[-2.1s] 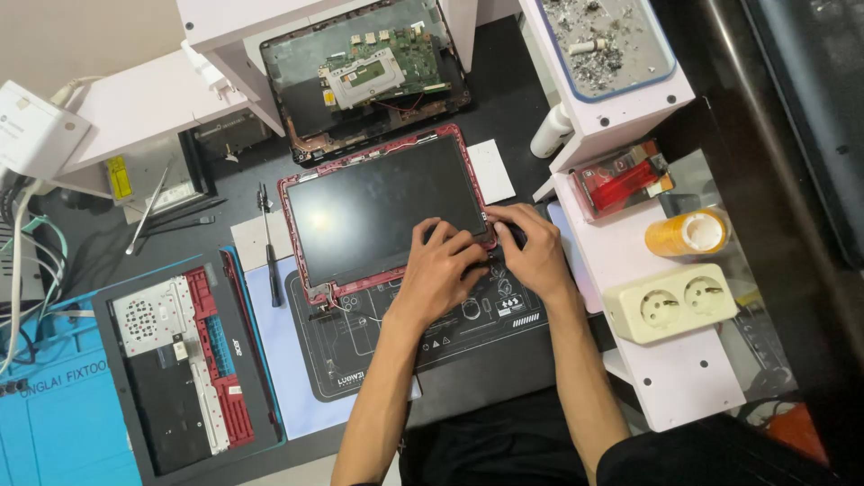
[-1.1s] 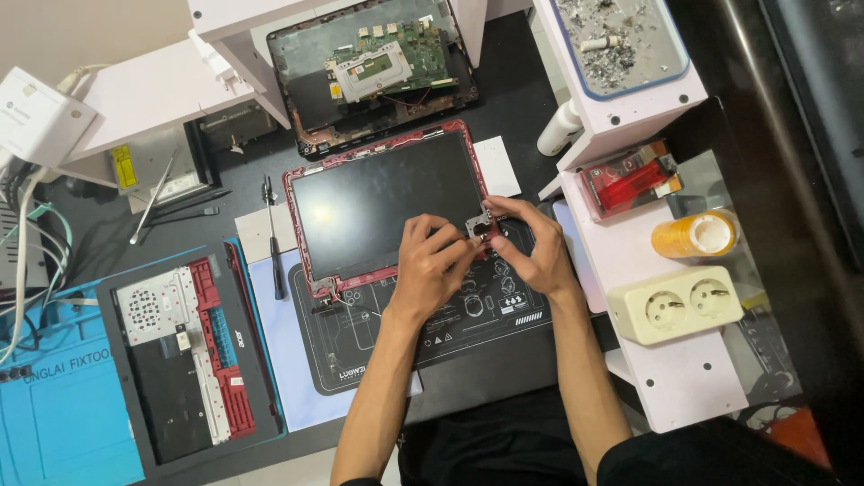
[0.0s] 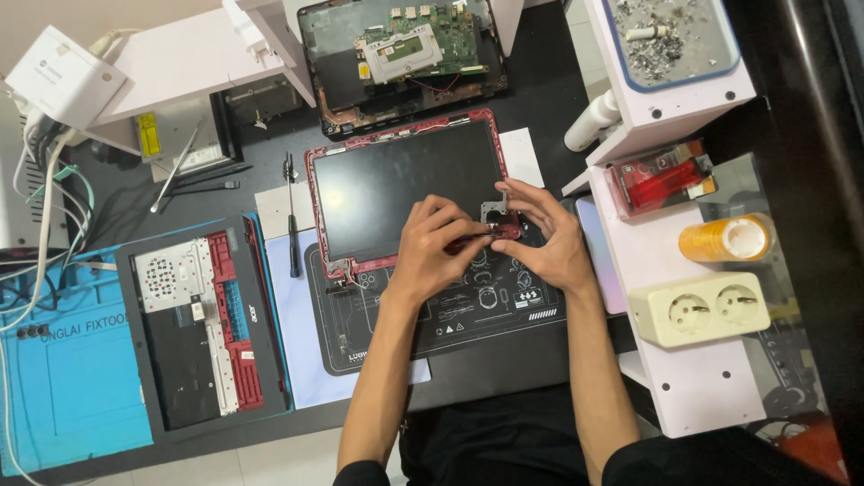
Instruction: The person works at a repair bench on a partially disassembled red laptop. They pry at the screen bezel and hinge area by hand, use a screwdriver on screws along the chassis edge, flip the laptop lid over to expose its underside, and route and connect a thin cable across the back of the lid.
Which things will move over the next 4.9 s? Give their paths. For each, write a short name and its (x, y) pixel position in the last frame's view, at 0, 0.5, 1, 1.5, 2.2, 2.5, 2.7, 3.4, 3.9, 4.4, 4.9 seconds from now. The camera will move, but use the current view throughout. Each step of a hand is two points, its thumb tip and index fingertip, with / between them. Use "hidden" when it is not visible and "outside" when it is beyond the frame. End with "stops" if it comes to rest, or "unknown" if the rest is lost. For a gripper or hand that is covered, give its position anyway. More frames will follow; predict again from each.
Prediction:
small metal laptop hinge: (495, 215) (436, 175) (418, 182) (422, 193) (422, 194) (422, 192) (418, 188) (334, 170) (285, 146) (290, 140) (294, 139)
left hand: (488, 241)/(482, 228) (421, 201)/(417, 178) (420, 204)/(419, 197) (427, 204)/(403, 170) (425, 200)/(416, 191) (422, 198)/(415, 188) (407, 193)/(407, 183) (322, 175)/(322, 165) (275, 137)/(272, 135) stops
right hand: (493, 252)/(508, 179) (439, 213)/(451, 137) (428, 216)/(426, 150) (433, 210)/(438, 152) (436, 191)/(438, 159) (436, 191)/(436, 158) (431, 198)/(429, 161) (432, 189)/(428, 168) stops

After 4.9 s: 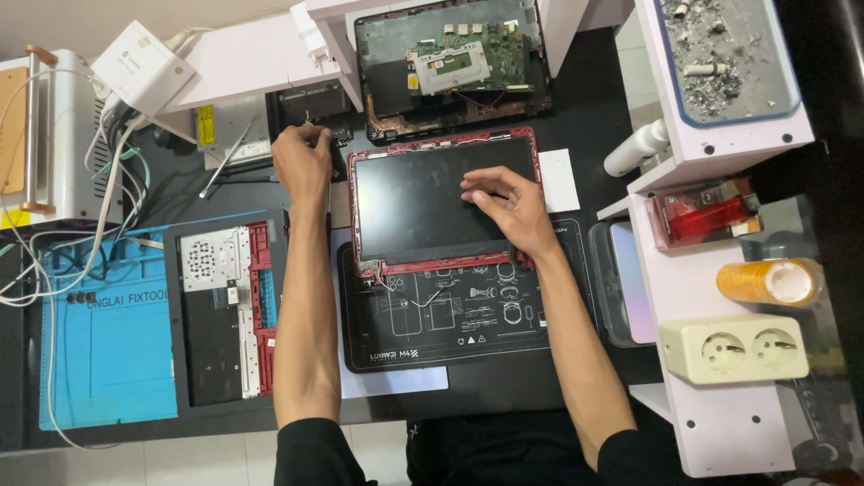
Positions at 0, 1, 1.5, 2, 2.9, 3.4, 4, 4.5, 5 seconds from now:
black-handled screwdriver: (329, 217) (320, 211) (333, 256) (335, 275) (339, 266) (355, 265) (356, 265) hidden hidden
left hand: (326, 130)/(319, 129) (321, 230)/(313, 234) (315, 267)/(312, 263) (304, 290)/(314, 282) (306, 284)/(323, 268) (332, 280)/(337, 269) (327, 269)/(333, 256) (348, 272)/(353, 255) (338, 274)/(349, 255)
right hand: (475, 196)/(468, 177) (466, 209)/(462, 186) (443, 236)/(441, 208) (382, 305)/(375, 259) (374, 300)/(381, 267) stops

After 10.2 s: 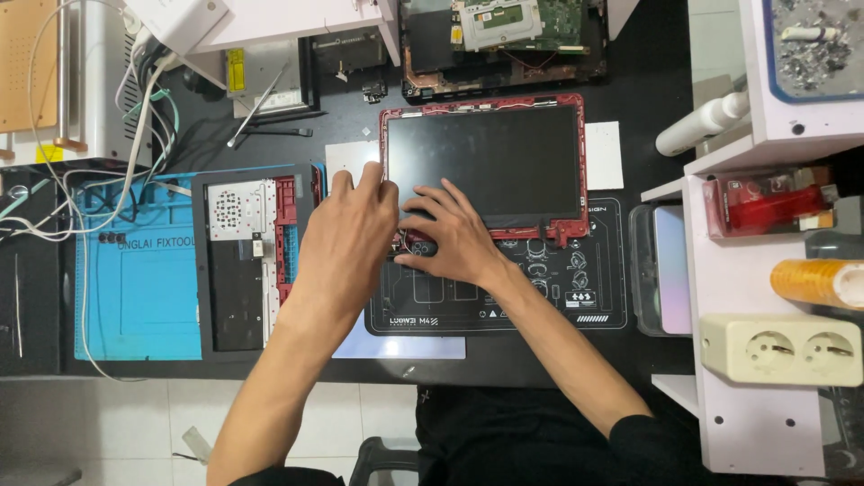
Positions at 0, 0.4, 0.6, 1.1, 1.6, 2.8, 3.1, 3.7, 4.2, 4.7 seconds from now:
black-handled screwdriver: hidden hidden (389, 230) (389, 236) hidden (348, 229) (351, 229) (343, 230) (342, 228) (354, 220)
left hand: (367, 231)/(377, 200) (357, 233)/(367, 200) (361, 229)/(365, 219) (357, 246)/(375, 215) (368, 235)/(370, 221) (333, 233)/(317, 233) (339, 231)/(326, 229) (332, 234)/(320, 231) (330, 232)/(322, 227) (340, 221)/(342, 213)
right hand: (400, 263)/(403, 229) (401, 264)/(405, 230) (401, 264)/(405, 230) (403, 264)/(405, 230) (403, 262)/(405, 228) (411, 228)/(408, 223) (411, 220)/(400, 215) (398, 250)/(396, 205) (400, 262)/(399, 227) (398, 262)/(399, 227)

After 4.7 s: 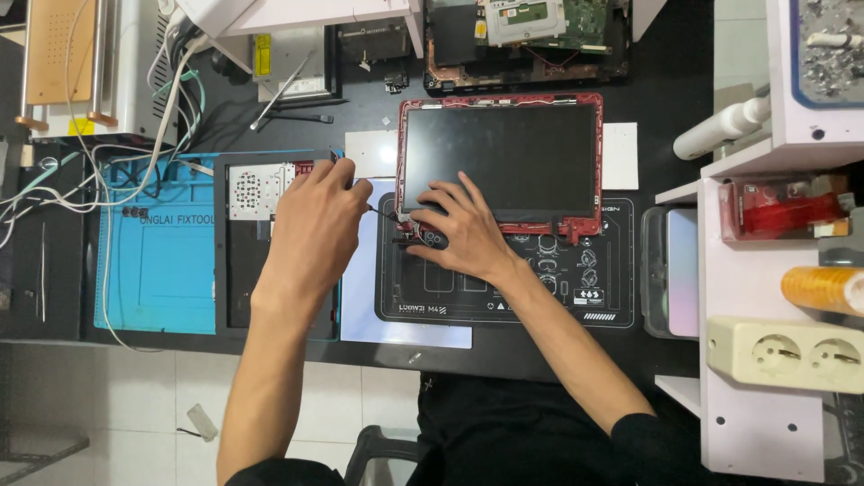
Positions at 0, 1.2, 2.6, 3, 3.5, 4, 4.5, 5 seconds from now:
black-handled screwdriver: (371, 207) (389, 210) (380, 205) (382, 209) (380, 209) (381, 211) (366, 212) (390, 206)
left hand: (358, 206)/(360, 199) (361, 207)/(373, 184) (348, 209)/(360, 193) (355, 209)/(367, 189) (373, 203)/(355, 197) (373, 210)/(355, 202) (360, 211)/(345, 204) (369, 216)/(364, 213)
right hand: (411, 253)/(414, 218) (411, 254)/(411, 220) (413, 253)/(412, 220) (413, 253)/(412, 219) (412, 254)/(412, 220) (410, 254)/(411, 220) (411, 255)/(411, 218) (472, 182)/(464, 172)

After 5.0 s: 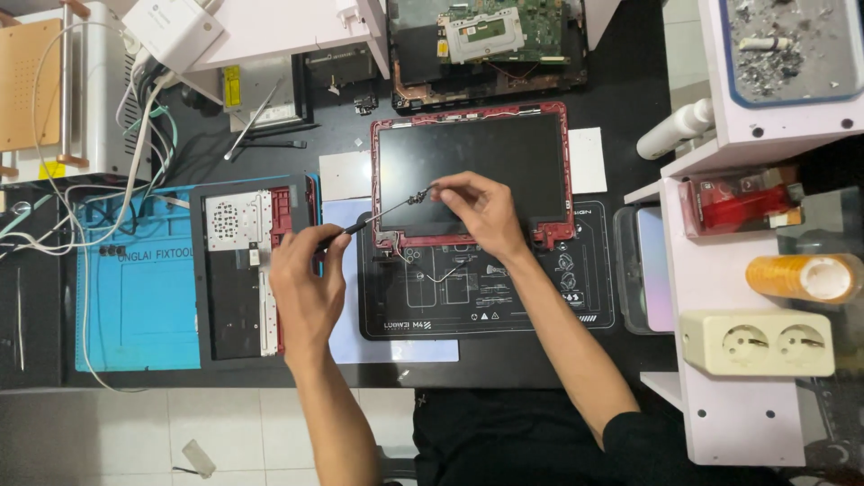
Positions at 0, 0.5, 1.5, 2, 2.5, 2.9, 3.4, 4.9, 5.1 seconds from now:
black-handled screwdriver: (363, 224) (386, 241) (392, 240) (385, 237) (324, 242) (326, 235) (345, 220) (366, 210) (370, 213)
left hand: (343, 236)/(338, 233) (372, 252)/(366, 248) (376, 251)/(373, 251) (369, 248)/(365, 247) (306, 249)/(297, 244) (311, 241)/(304, 240) (321, 231)/(333, 223) (335, 210)/(345, 198) (342, 203)/(342, 204)
right hand: (443, 194)/(435, 186) (444, 190)/(439, 188) (451, 215)/(427, 193) (447, 210)/(428, 183) (442, 213)/(426, 185) (440, 213)/(425, 189) (439, 214)/(425, 191) (406, 260)/(407, 230) (406, 262)/(406, 234)

